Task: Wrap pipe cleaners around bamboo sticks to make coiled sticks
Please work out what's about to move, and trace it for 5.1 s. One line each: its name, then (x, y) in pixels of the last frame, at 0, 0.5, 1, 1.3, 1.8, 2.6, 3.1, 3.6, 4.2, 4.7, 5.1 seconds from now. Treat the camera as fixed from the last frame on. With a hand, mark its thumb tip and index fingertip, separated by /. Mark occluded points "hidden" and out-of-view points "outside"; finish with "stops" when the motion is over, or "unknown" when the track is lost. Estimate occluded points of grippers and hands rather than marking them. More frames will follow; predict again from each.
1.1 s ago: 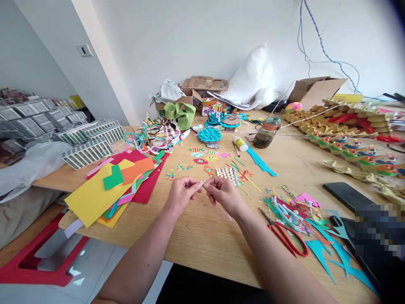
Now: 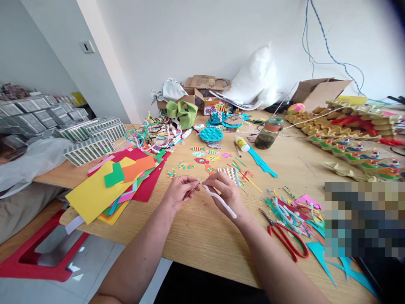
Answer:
pale pink pipe cleaner: (219, 199) (207, 181) (206, 170) (202, 172) (204, 186) (207, 169) (209, 159) (198, 156) (186, 159) (189, 159) (207, 168)
thin bamboo stick: (198, 185) (166, 207) (170, 205) (169, 206) (183, 198) (205, 185) (199, 200) (204, 173) (203, 178) (204, 178) (209, 189)
left hand: (201, 182)/(199, 185) (203, 190)/(203, 192) (210, 195)/(209, 196) (211, 194)/(208, 197) (205, 189)/(199, 193) (209, 179)/(202, 186) (192, 163)/(190, 164) (193, 172)/(191, 170) (194, 178)/(193, 180) (195, 178)/(194, 177) (206, 189)/(206, 188)
right hand: (208, 187)/(201, 186) (206, 186)/(205, 190) (207, 188)/(209, 191) (214, 177)/(210, 177) (206, 188)/(200, 185) (209, 183)/(211, 189) (195, 193)/(194, 191) (217, 177)/(210, 175) (219, 179)/(208, 177) (218, 179)/(208, 177) (203, 188)/(204, 186)

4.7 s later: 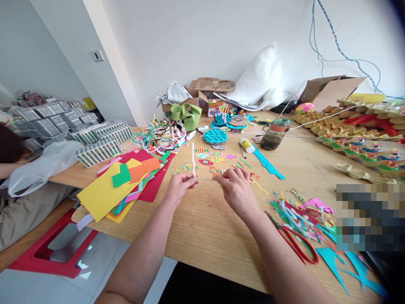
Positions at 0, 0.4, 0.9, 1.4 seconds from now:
pale pink pipe cleaner: (193, 160) (211, 169) (219, 168) (216, 174)
thin bamboo stick: (208, 179) (213, 190) (252, 212) (249, 208)
left hand: (199, 179)/(198, 178) (210, 190)/(210, 190) (211, 190)/(211, 192) (210, 187)/(207, 192)
right hand: (222, 180)/(212, 178) (207, 189)/(208, 187) (212, 184)/(214, 191) (210, 186)/(209, 191)

